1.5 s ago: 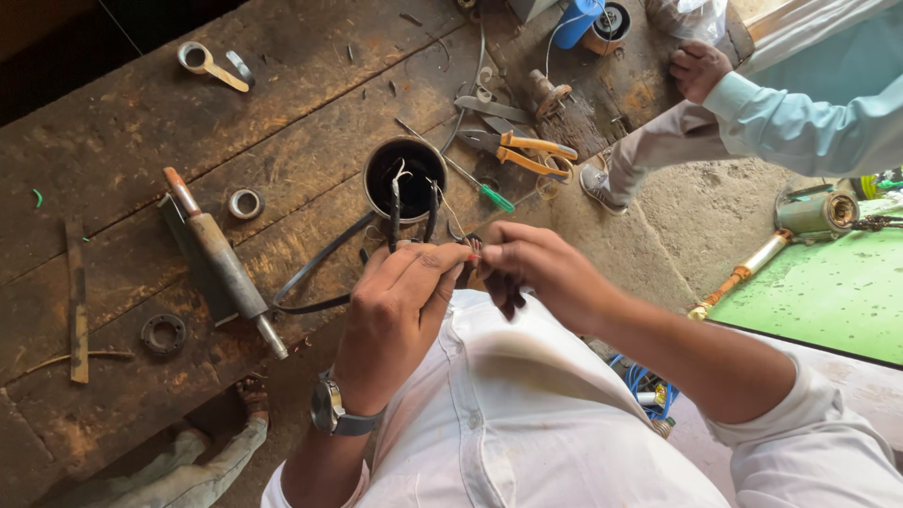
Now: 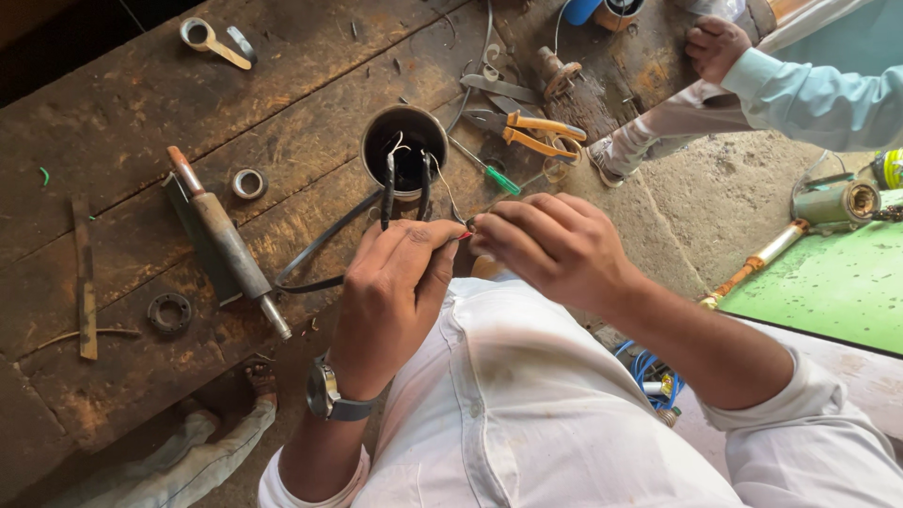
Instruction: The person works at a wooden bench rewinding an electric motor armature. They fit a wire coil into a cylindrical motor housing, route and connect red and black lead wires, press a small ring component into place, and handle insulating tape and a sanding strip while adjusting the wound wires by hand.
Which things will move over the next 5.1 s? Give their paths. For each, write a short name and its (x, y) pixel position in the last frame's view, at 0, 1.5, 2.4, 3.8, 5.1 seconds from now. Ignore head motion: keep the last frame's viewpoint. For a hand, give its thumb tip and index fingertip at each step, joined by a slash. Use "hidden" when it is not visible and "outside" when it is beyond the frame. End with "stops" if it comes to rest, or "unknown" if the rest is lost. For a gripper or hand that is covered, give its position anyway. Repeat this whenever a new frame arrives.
orange-handled pliers: (525, 130) (540, 118) (547, 164) (542, 136) hidden
black cable with red, yellow and blue leads: (332, 282) (342, 293) (343, 295) (354, 294) (295, 293)
left hand: (451, 246)/(456, 226) (466, 200)/(450, 213) (470, 188)/(450, 198) (464, 214)/(443, 203) (400, 219)/(378, 186)
right hand: (485, 247)/(484, 223) (553, 134)/(542, 136) (574, 189)/(567, 157) (559, 163)/(569, 138) (473, 195)/(453, 198)

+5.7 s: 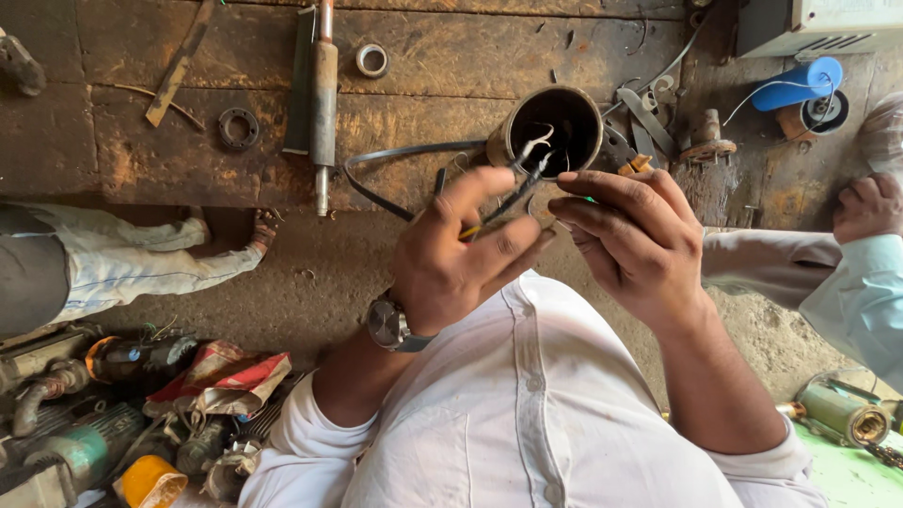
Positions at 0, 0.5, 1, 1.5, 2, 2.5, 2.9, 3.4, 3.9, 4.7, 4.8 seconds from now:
black insulating tape roll: (371, 61) (371, 61) (371, 61) (371, 61) (387, 129) (407, 217) (547, 298) (568, 297) (558, 309) (544, 321) (535, 320)
black cable with red, yellow and blue leads: (405, 214) (409, 218) (449, 225) (424, 214) stops
left hand: (540, 241)/(529, 224) (525, 245)/(526, 212) (461, 194)/(467, 184) (355, 127)/(353, 116) (402, 62)/(407, 16) (412, 240)/(388, 203) (503, 305)/(501, 301) (534, 317)/(557, 318) (526, 318)/(538, 319) (496, 323)/(522, 328) (496, 323)/(517, 323)
right hand: (566, 217)/(556, 204) (553, 230)/(554, 211) (544, 240)/(537, 224) (671, 246)/(695, 218) (664, 286)/(678, 263) (589, 319)/(595, 274) (588, 332)/(550, 292) (619, 271)/(544, 285) (609, 280)/(544, 296) (596, 311)/(525, 297) (590, 310)/(521, 299)

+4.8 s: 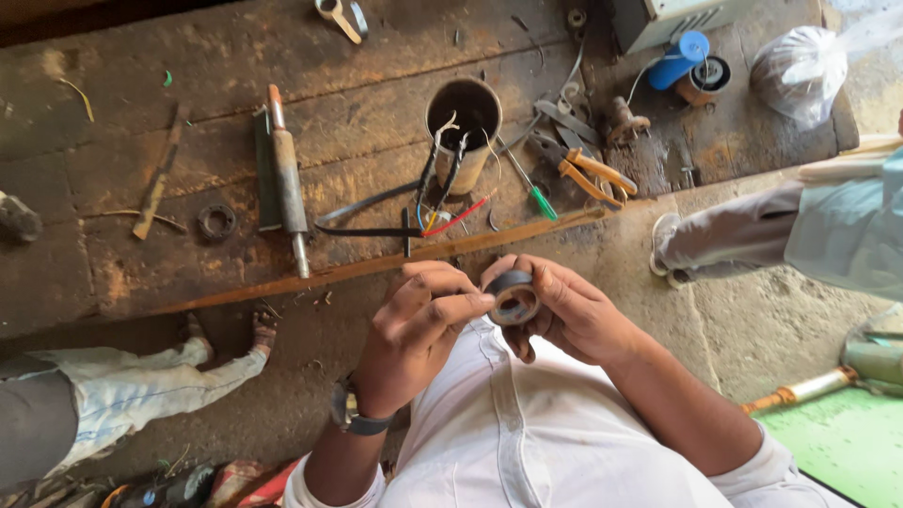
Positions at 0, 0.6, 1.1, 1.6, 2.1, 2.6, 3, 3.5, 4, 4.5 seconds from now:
black insulating tape roll: (511, 299) (499, 295) (508, 290) (528, 267) (515, 212) (488, 203) (510, 218) (478, 172) (467, 172) (507, 208)
black cable with red, yellow and blue leads: (384, 231) (384, 231) (384, 231) (384, 231) (396, 232) (383, 233) (378, 228) (378, 227) (372, 228) (361, 223)
left hand: (474, 309)/(486, 294) (471, 303)/(474, 288) (479, 307)/(467, 287) (487, 265)/(479, 255) (479, 222)/(463, 194) (473, 208)/(462, 184) (476, 211)/(469, 192) (490, 214)/(465, 210) (481, 207)/(459, 205) (465, 207)/(448, 209)
right hand: (552, 270)/(494, 286) (543, 260)/(479, 281) (547, 250)/(497, 281) (572, 270)/(550, 286) (529, 234)/(516, 225) (497, 225)/(486, 214) (539, 236)/(511, 225) (511, 165)/(516, 157) (496, 198)/(510, 156) (532, 192)/(538, 161)

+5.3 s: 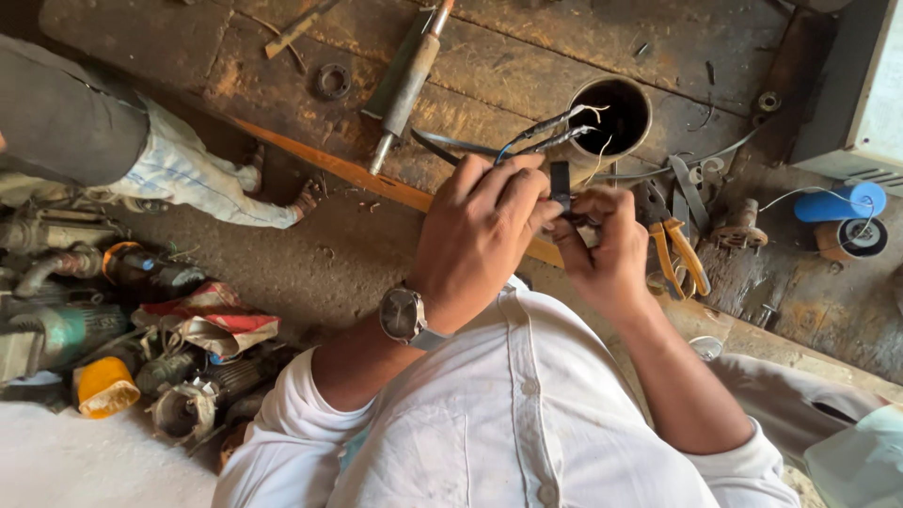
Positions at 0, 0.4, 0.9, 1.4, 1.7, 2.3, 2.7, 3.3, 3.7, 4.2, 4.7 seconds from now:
black insulating tape roll: (560, 188) (587, 215) (561, 166) (558, 182) (589, 209) (560, 174) (575, 204) (558, 177) (569, 197) (547, 204) hidden
black cable with red, yellow and blue leads: (447, 155) (439, 155) (450, 153) (444, 149) (437, 139) (448, 144) (444, 136) (449, 144) (450, 145) (504, 116) (528, 83)
left hand: (553, 206)/(541, 184) (542, 196)/(545, 178) (552, 209)/(545, 182) (556, 194)/(546, 176) (548, 193)/(543, 174) (555, 201)/(550, 184) (534, 194)/(541, 170) (541, 205)/(547, 184) (559, 187)/(559, 174) (575, 173)/(549, 168) (575, 133)/(549, 138)
right hand: (554, 221)/(587, 203) (605, 232)/(624, 203) (609, 180)/(596, 158) (565, 219)/(588, 195) (627, 217)/(642, 192) (602, 185)/(616, 180) (598, 216)/(621, 201) (595, 187)/(603, 165) (573, 218)/(571, 186) (543, 217)/(543, 191) (536, 400)/(516, 395)

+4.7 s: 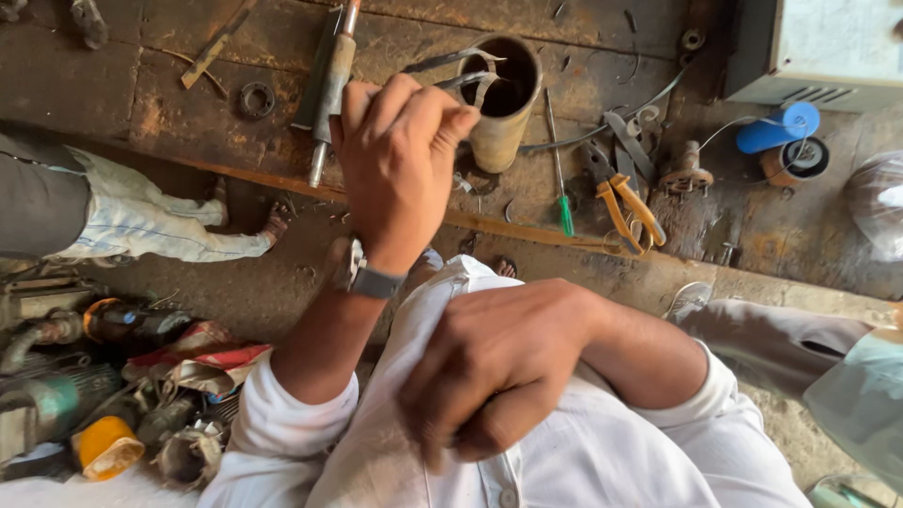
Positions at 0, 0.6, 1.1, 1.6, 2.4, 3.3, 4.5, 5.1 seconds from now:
large metal scissors: (628, 171) (628, 171) (628, 171) (628, 171) (628, 171) (628, 171) (622, 196) (648, 227)
black cable with red, yellow and blue leads: (416, 68) (354, 148) (369, 162) stops
left hand: (477, 110)/(453, 120) (503, 178)/(486, 160) (330, 218)/(326, 213) (300, 153)/(304, 125) (314, 133)/(323, 86) (315, 127)/(326, 85) (312, 118)/(340, 61) (337, 74)/(315, 57)
right hand: (480, 386)/(459, 385) (517, 185)/(519, 149) (544, 219)/(548, 210) (499, 250)/(508, 243) (656, 206)/(698, 210) (578, 239)/(625, 192) (592, 256)/(623, 206) (640, 257)/(665, 258)

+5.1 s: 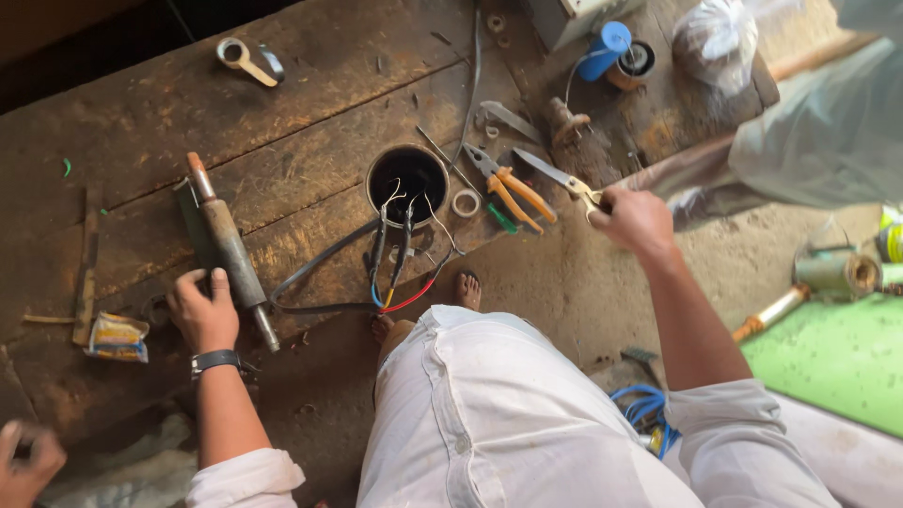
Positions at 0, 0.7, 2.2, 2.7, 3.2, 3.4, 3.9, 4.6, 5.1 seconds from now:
large metal scissors: (570, 183) (610, 253) (346, 295) (370, 278) (353, 272) (364, 265) (356, 267) (345, 275) (326, 284)
dark wide textured strip: (199, 233) (164, 242) (281, 194) (284, 178) (322, 182) (299, 192) (316, 187) (313, 182) (331, 216)
left hand: (227, 239)/(195, 238) (183, 247)/(191, 246) (276, 253)/(242, 208) (269, 227)/(239, 180) (309, 235)/(264, 177) (308, 231)/(263, 173) (313, 245)/(280, 182) (298, 220)/(247, 170) (274, 243)/(225, 189)
right hand: (580, 208)/(596, 195) (558, 335)/(555, 326) (371, 382)/(382, 348) (385, 354)/(399, 338) (365, 346)/(381, 328) (372, 338)/(391, 328) (363, 337)/(380, 326) (362, 353)/(371, 333) (360, 359)/(369, 344)

